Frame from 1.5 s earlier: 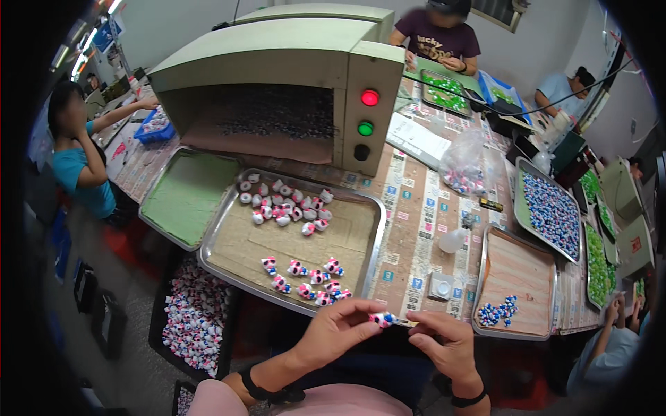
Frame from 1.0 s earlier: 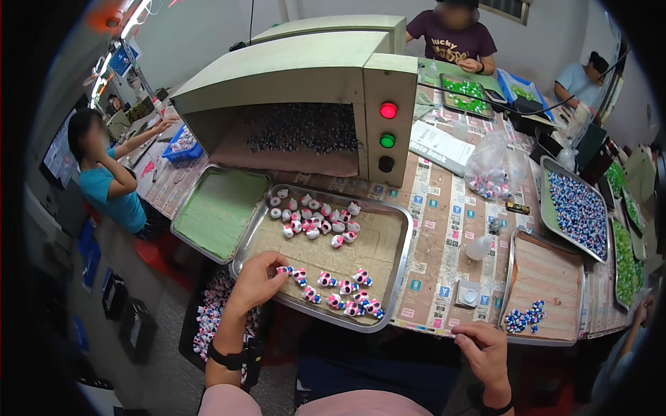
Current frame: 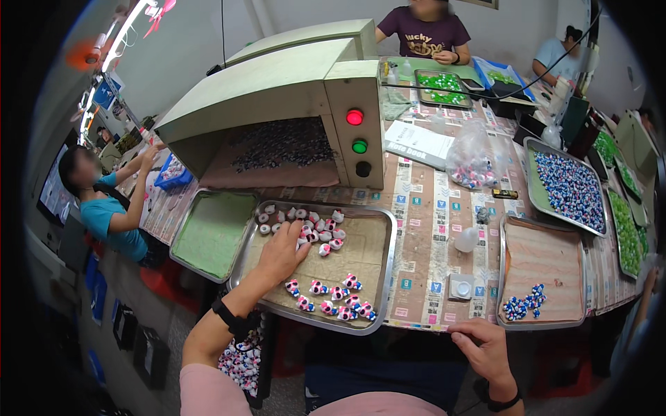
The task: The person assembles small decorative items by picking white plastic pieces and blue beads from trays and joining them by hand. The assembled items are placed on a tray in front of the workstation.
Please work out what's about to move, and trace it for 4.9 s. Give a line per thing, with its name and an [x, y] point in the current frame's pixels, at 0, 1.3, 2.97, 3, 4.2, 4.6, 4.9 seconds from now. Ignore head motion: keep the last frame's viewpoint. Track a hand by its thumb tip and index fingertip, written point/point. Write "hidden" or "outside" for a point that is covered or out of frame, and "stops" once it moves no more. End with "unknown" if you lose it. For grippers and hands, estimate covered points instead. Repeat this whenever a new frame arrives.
white and pink toy head: hidden [324, 272] [425, 336] [425, 336] [429, 336] [427, 338] [394, 323]
small blue toy body: hidden hidden [468, 286] [467, 285] [439, 335] [435, 337] [404, 322]
white and pink toy head: hidden hidden [397, 337] [396, 337] [399, 338] [397, 339] [361, 327]
white and pink toy head: hidden [310, 300] [391, 359] [391, 359] hidden hidden hidden
left hand: [307, 246]/[299, 224] [315, 267]/[334, 263] [415, 333]/[429, 330] [415, 333]/[428, 330] [426, 341]/[431, 329] [425, 343]/[430, 331] [389, 327]/[396, 316]
right hand: [455, 336]/[453, 329] [528, 303]/[527, 297] [470, 292]/[469, 283] [470, 291]/[468, 283] [442, 337]/[441, 326] [437, 341]/[436, 328] [436, 339]/[440, 321]

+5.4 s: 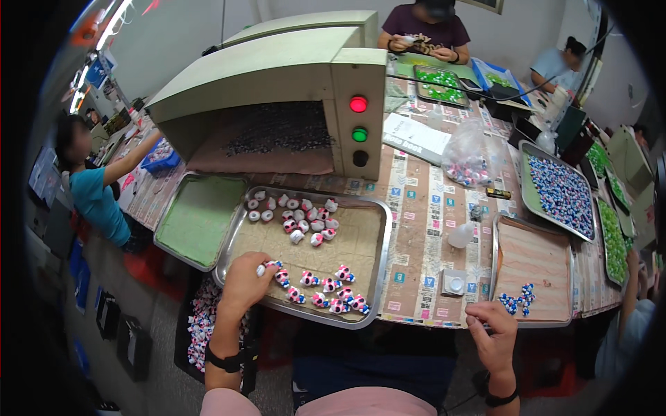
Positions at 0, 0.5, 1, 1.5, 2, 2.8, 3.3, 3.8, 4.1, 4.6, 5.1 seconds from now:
white and pink toy head: [260, 270] [254, 281] [402, 335] [399, 328] [408, 331] [417, 333] [419, 329] [420, 329] [415, 331] [410, 336] [404, 341]
small blue toy body: hidden hidden hidden [511, 282] [459, 311] [460, 282] [459, 290] [442, 325] [454, 314] [502, 247] [494, 154]
white and pink toy head: hidden hidden [375, 356] [371, 350] [375, 352] [386, 355] [388, 353] [389, 353] [384, 355] [378, 359] hidden
left hand: [275, 268]/[268, 261] [268, 272]/[268, 285] [399, 332]/[410, 329] [389, 322]/[407, 316] [398, 330]/[412, 321] [411, 336]/[422, 326] [411, 331]/[422, 321] [411, 332]/[422, 320] [409, 333]/[418, 322] [402, 339]/[412, 327] [399, 343]/[407, 331]
right hand: [470, 319]/[470, 310] [522, 300]/[524, 292] [503, 294]/[502, 288] [510, 286]/[510, 278] [463, 317]/[462, 306] [465, 287]/[465, 280] [464, 297]/[463, 289] [444, 332]/[447, 315] [455, 321]/[459, 302] [504, 253]/[503, 242] [494, 157]/[491, 152]

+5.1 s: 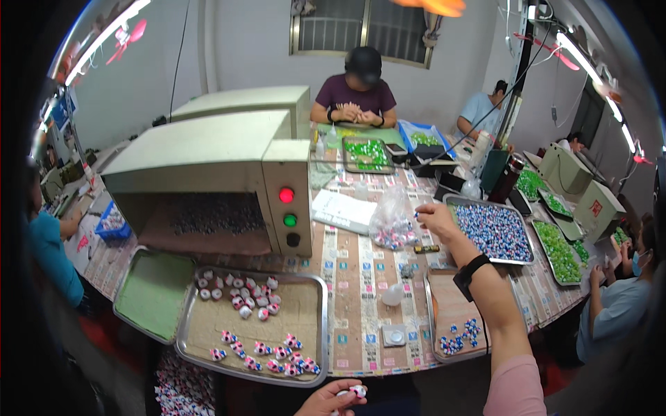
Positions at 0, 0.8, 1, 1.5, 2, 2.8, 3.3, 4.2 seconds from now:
small blue toy body: hidden hidden hidden hidden [452, 328] [420, 337] [398, 335] [379, 385]
white and pink toy head: hidden hidden hidden [327, 414] outside [344, 413] [348, 411] hidden
left hand: [353, 394]/[358, 383] [343, 390]/[350, 379] [342, 391]/[350, 379] [343, 396]/[351, 385] [355, 397]/[362, 387] [360, 393]/[370, 384] stops
right hand: [418, 217]/[415, 213] [419, 214]/[415, 214] [428, 231]/[422, 226] [464, 297]/[458, 293] [458, 332]/[457, 328] [424, 340]/[422, 332] [404, 338]/[402, 333] [386, 389]/[383, 379]

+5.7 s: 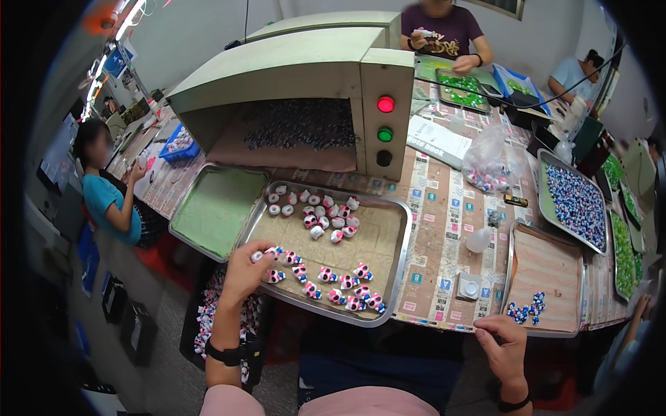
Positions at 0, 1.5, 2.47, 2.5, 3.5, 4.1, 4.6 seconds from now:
white and pink toy head: [257, 256] [413, 342] [425, 336] [426, 336] [428, 336] [433, 334] [428, 340]
small blue toy body: hidden [534, 290] [495, 302] [493, 300] [475, 290] [443, 334] [437, 340]
left hand: [277, 258]/[278, 250] [411, 340]/[424, 334] [416, 332]/[429, 327] [416, 333]/[429, 327] [418, 338]/[432, 326] [425, 338]/[435, 326] [424, 343]/[431, 331]
right hand: [478, 331]/[479, 324] [530, 297]/[532, 286] [496, 307]/[496, 295] [494, 306]/[494, 294] [480, 292]/[478, 286] [448, 338]/[448, 327] [442, 344]/[440, 332]

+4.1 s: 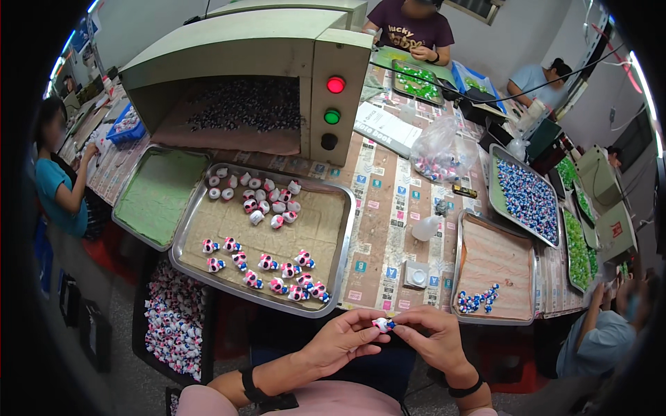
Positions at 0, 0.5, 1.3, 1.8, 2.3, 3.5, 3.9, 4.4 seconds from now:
white and pink toy head: [381, 324] [377, 332] [201, 234] stops
small blue toy body: [391, 324] [386, 330] [269, 280] [205, 238] stops
white and pink toy head: hidden hidden hidden [301, 287] [360, 315] [365, 326] [373, 322] [376, 328]
small blue toy body: hidden hidden hidden [457, 296] [460, 296] [421, 273] [398, 316] [386, 326]
left hand: [373, 329]/[382, 316] [373, 335]/[378, 322] [197, 236]/[194, 222] [308, 292]/[315, 286] [352, 317]/[370, 303] [363, 332]/[370, 319] [368, 327]/[373, 315] [373, 333]/[377, 319]
right hand: [398, 329]/[396, 318] [391, 335]/[388, 323] [480, 296]/[480, 290] [458, 301]/[461, 291] [458, 301]/[456, 292] [425, 279]/[424, 272] [404, 319]/[403, 306] [391, 330]/[389, 318]

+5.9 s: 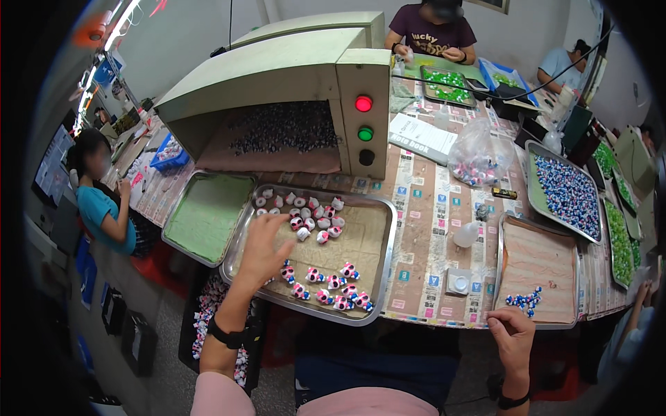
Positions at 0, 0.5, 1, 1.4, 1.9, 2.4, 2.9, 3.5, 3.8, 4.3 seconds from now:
handful of white and pink toy heads: hidden hidden [288, 222] [348, 296] [411, 336] stops
small blue toy body: hidden hidden [506, 301] [505, 301] [478, 310] [466, 284] [463, 283] [438, 325] [432, 331] [429, 335]
left hand: [288, 243]/[285, 221] [303, 232]/[305, 216] [295, 225]/[297, 216] [343, 299]/[355, 284] [408, 335]/[422, 320] [409, 342]/[419, 327] [408, 340]/[420, 324] [410, 336]/[420, 323] [414, 339]/[420, 325] [415, 342]/[422, 328]
right hand: [490, 321]/[491, 316] [511, 319]/[513, 313] [508, 308]/[510, 298] [501, 305]/[503, 293] [479, 314]/[476, 304] [471, 291]/[470, 280] [465, 286]/[464, 280] [444, 327]/[443, 317] [436, 335]/[435, 325] [431, 339]/[431, 329]

